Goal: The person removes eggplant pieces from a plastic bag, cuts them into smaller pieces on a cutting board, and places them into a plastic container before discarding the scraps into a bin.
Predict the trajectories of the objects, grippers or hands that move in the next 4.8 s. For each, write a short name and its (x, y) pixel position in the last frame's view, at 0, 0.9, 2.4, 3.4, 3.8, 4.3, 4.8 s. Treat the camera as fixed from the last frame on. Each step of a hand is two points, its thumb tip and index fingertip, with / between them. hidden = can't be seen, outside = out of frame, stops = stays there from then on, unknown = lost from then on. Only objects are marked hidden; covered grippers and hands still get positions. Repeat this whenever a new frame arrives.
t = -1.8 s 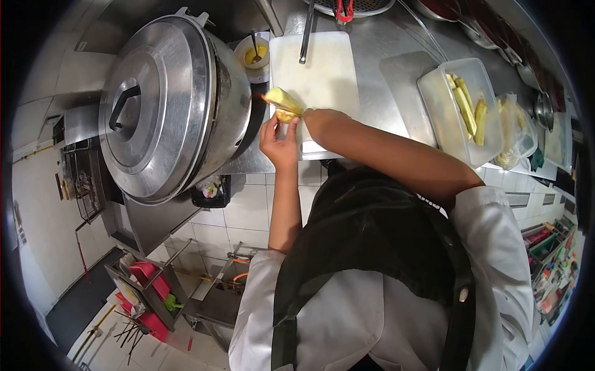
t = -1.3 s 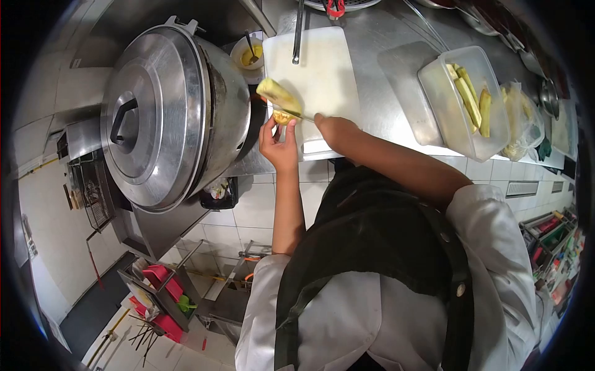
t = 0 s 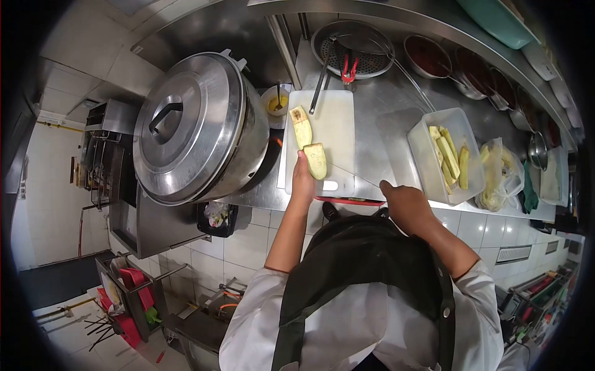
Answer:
kitchen knife with pink handle: (363, 180) (359, 170) (479, 187) (523, 199) (515, 203) (495, 170) (377, 184)
peeled eggplant half: (316, 161) (311, 151) (456, 143) (461, 189) hidden hidden hidden
peeled eggplant half with brown spot: (301, 126) (301, 126) (301, 126) (301, 126) (301, 126) (305, 120) (317, 177)
left hand: (299, 151)/(315, 145) (291, 142)/(308, 133) (433, 108)/(450, 114) (454, 192)/(468, 188) (392, 116)/(386, 92) (315, 130)/(296, 123) (310, 172)/(320, 162)
right hand: (397, 204)/(389, 191) (385, 192)/(383, 185) (480, 207)/(475, 214) (519, 213)/(513, 214) (511, 217)/(506, 216) (493, 197)/(490, 185) (395, 206)/(401, 216)

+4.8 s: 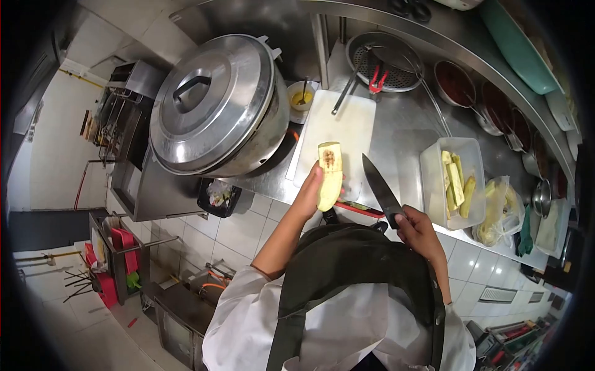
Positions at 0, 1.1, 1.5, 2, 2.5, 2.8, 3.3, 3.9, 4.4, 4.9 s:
kitchen knife with pink handle: (383, 193) (380, 192) (388, 193) (380, 194) (379, 193) (374, 194) (380, 200) (381, 190) (400, 193) (375, 191)
peeled eggplant half with brown spot: (329, 174) (337, 178) (335, 174) (331, 171) (330, 158) (328, 155) (324, 149) (330, 153) (313, 149) (323, 148)
left hand: (323, 169)/(333, 161) (323, 166)/(342, 158) (323, 165)/(336, 158) (310, 160)/(326, 146) (310, 148)/(323, 134) (308, 144)/(324, 133) (300, 138)/(318, 127) (309, 141)/(322, 129) (288, 140)/(309, 126) (299, 147)/(315, 125)
right hand: (396, 217)/(400, 228) (404, 216)/(410, 220) (416, 217)/(417, 211) (416, 226)/(412, 214) (414, 226)/(408, 210) (412, 226)/(408, 215) (416, 230)/(408, 216) (418, 221)/(411, 206) (430, 222)/(425, 210) (398, 211)/(402, 219)

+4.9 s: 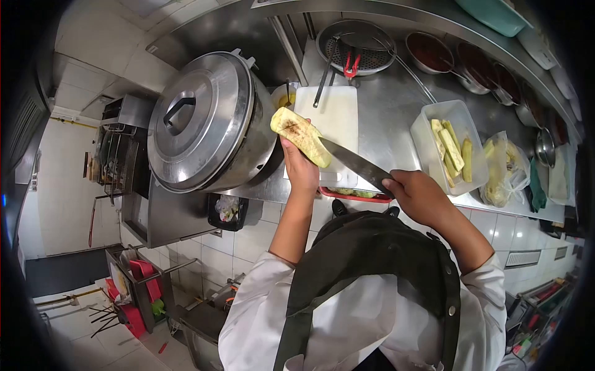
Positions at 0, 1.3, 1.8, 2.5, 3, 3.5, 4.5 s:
kitchen knife with pink handle: (361, 167) (365, 166) (344, 166) (342, 142) (365, 163) (523, 190) (334, 158)
peeled eggplant half with brown spot: (301, 136) (293, 127) (298, 128) (305, 129) (304, 125) (451, 164) (326, 162)
left hand: (280, 140)/(292, 118) (271, 135)/(281, 109) (279, 137)/(285, 112) (290, 134)/(290, 112) (283, 123)/(299, 104) (446, 146)/(458, 152) (325, 176)/(322, 159)
right hand: (388, 181)/(396, 190) (389, 182)/(396, 193) (370, 176)/(378, 188) (367, 157)/(376, 169) (390, 180)/(399, 192) (521, 209)/(513, 216) (354, 174)/(355, 171)

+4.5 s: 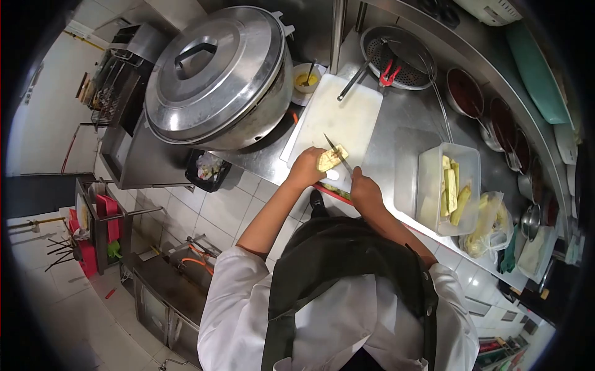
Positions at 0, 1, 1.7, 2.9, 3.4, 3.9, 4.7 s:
kitchen knife with pink handle: (341, 158) (333, 152) (373, 159) (302, 167) (232, 178) (389, 145) (522, 274)
peeled eggplant half with brown spot: (331, 159) (330, 162) (301, 158) (262, 185) (248, 244) (301, 164) (467, 214)
small browned eggplant scrap: hidden (343, 150) (343, 150) (290, 154) hidden hidden hidden
left hand: (325, 172)/(328, 154) (323, 169)/(326, 152) (309, 164)/(299, 145) (264, 192)/(247, 181) (247, 247)/(233, 244) (313, 181)/(303, 153) (496, 235)/(494, 221)
right hand: (355, 181)/(357, 178) (348, 174)/(349, 172) (373, 176)/(378, 179) (308, 174)/(310, 178) (221, 181)/(224, 182) (392, 159)/(392, 166) (514, 280)/(516, 274)

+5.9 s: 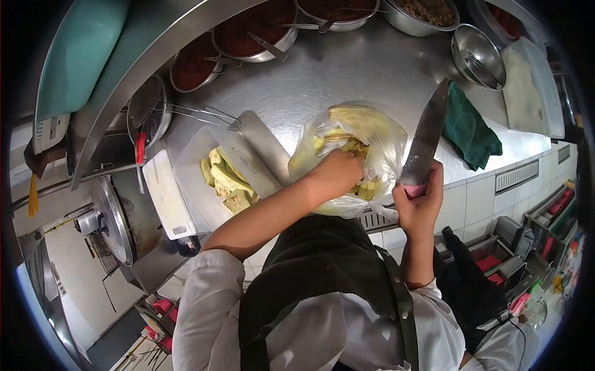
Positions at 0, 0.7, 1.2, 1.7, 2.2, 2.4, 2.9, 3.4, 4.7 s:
kitchen knife with pink handle: (425, 139) (424, 143) (424, 144) (348, 184) (155, 226) (153, 221) (151, 224) (151, 224) (166, 226)
peeled eggplant piece: hidden (349, 157) (315, 188) (174, 220) (151, 220) (148, 220) (153, 217) (151, 217) (156, 222)
left hand: (350, 175)/(353, 173) (345, 180)/(351, 159) (306, 197)/(274, 158) (151, 234)/(157, 213) (155, 220)/(144, 215) (151, 222)/(146, 216) (153, 218)/(151, 215) (153, 219)/(150, 218) (161, 226)/(154, 223)
right hand: (400, 183)/(417, 160) (406, 186)/(420, 163) (401, 189)/(424, 167) (330, 222)/(341, 198) (163, 238)/(165, 234) (162, 233)/(163, 230) (159, 236)/(162, 235) (160, 239)/(161, 235) (176, 246)/(175, 240)

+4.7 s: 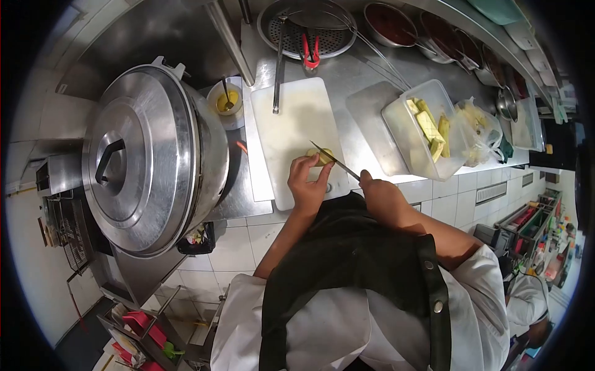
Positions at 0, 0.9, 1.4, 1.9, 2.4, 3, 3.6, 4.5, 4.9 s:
kitchen knife with pink handle: (342, 165) (346, 164) (331, 159) (330, 160) (315, 157) (361, 183) (342, 182) (340, 194) (346, 194)
peeled eggplant piece: (320, 157) (322, 155) (321, 155) (322, 156) (308, 153) (275, 167) (305, 185) (291, 183) (289, 183)
short peeled eggplant half: hidden hidden hidden hidden (326, 151) (313, 137) stops
left hand: (329, 165)/(317, 158) (331, 164)/(321, 160) (323, 162)/(314, 157) (324, 162)/(315, 157) (310, 159)/(300, 154) (251, 162)/(265, 153) (279, 168)/(305, 159) (266, 166)/(292, 152) (257, 168)/(285, 151)
right hand: (370, 192)/(369, 183) (380, 193)/(377, 182) (365, 186)/(362, 176) (364, 192)/(356, 171) (339, 180)/(336, 166) (378, 201)/(382, 197) (379, 198)/(375, 189) (384, 212)/(375, 198) (389, 212)/(380, 199)

